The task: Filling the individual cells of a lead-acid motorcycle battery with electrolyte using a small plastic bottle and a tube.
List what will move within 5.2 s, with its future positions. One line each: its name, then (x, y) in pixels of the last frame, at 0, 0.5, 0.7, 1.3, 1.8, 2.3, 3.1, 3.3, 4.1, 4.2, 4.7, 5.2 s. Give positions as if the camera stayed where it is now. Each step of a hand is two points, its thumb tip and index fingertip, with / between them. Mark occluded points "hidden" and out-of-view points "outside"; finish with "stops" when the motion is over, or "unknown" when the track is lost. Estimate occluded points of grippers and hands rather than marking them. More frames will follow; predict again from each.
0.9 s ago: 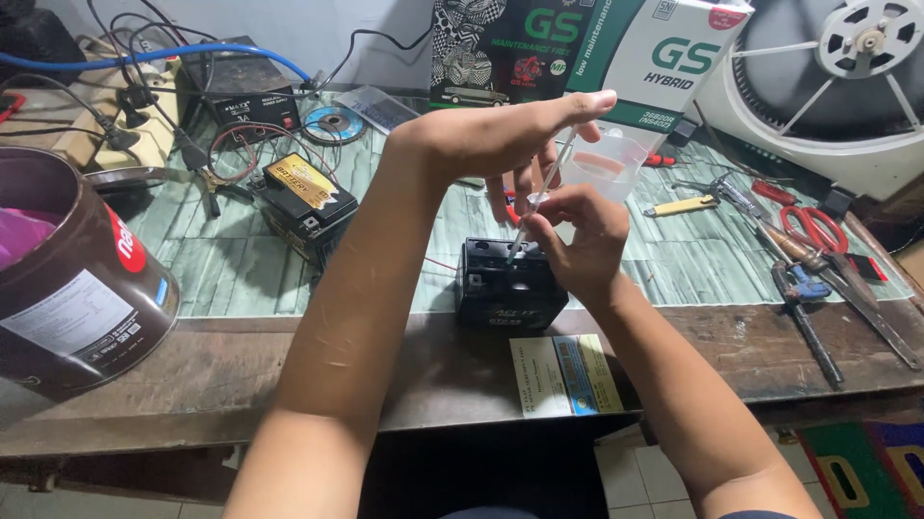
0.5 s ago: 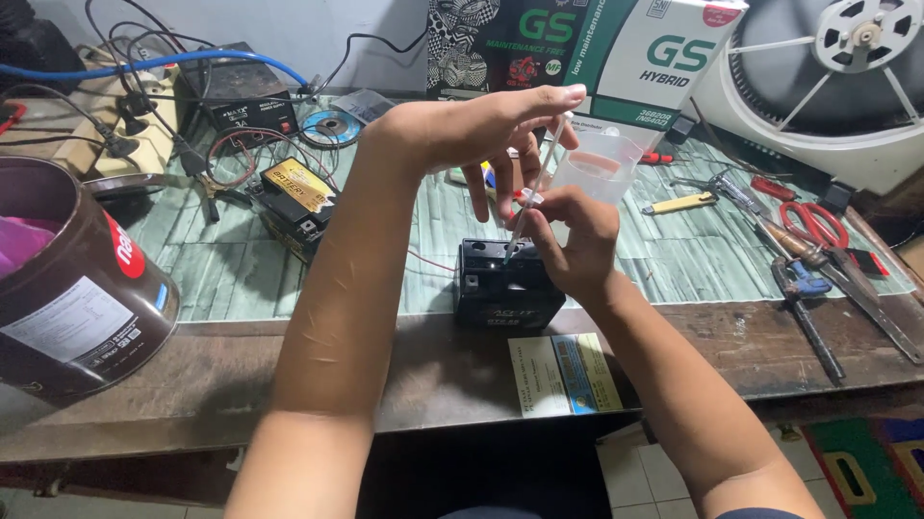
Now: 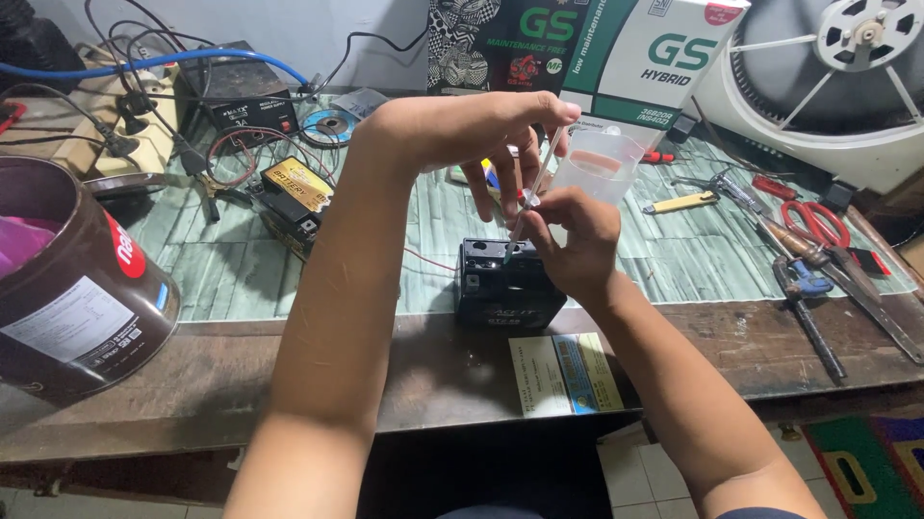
thin clear plastic syringe: (534, 190) (528, 191) (527, 192) (531, 195) (528, 199) (529, 203) (557, 200) (574, 201) (622, 134) (620, 134) (615, 140) (610, 154)
left hand: (572, 116)/(554, 162) (563, 118)/(542, 162) (568, 112)/(544, 168) (561, 126)/(545, 162) (558, 154)/(558, 169) (546, 184)/(550, 167) (596, 188)/(591, 166) (637, 193)/(621, 173) (616, 133)/(619, 106) (613, 132)/(612, 112) (608, 138)/(606, 128) (621, 122)/(607, 128)
right hand: (521, 215)/(529, 211) (514, 216)/(523, 218) (515, 215)/(521, 221) (520, 217)/(524, 223) (522, 218)/(521, 226) (521, 218)/(522, 225) (553, 202)/(553, 194) (583, 193)/(589, 196) (611, 145)/(617, 164) (609, 144)/(615, 165) (606, 149)/(612, 166) (615, 142)/(615, 138)

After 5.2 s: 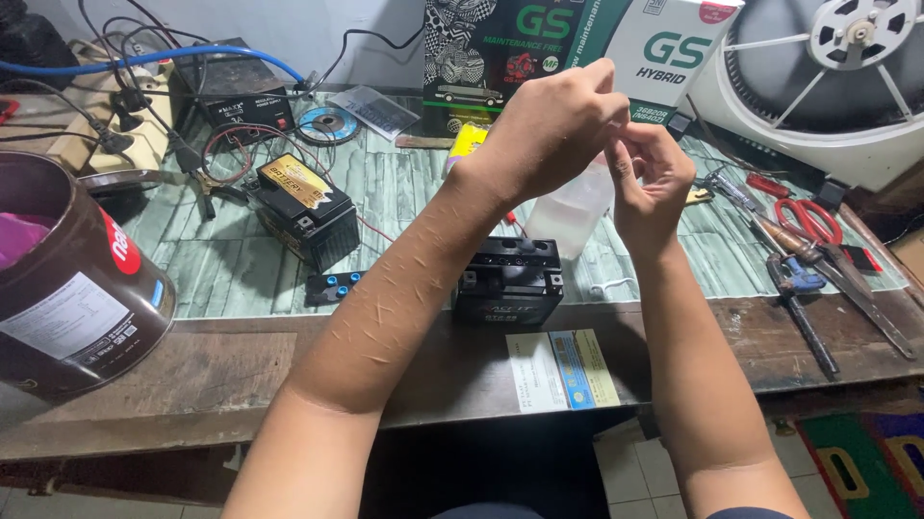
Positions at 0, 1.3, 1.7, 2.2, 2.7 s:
thin clear plastic syringe: (605, 153) (595, 150) (597, 149) (593, 144) (592, 134)
left hand: (615, 121)/(601, 127) (592, 149)/(588, 128) (592, 152)/(589, 134) (595, 144)/(586, 128) (610, 137)/(585, 118)
right hand: (609, 141)/(609, 137) (583, 155)/(601, 153) (580, 158)/(599, 157) (578, 171)/(593, 157) (578, 168)/(593, 160)

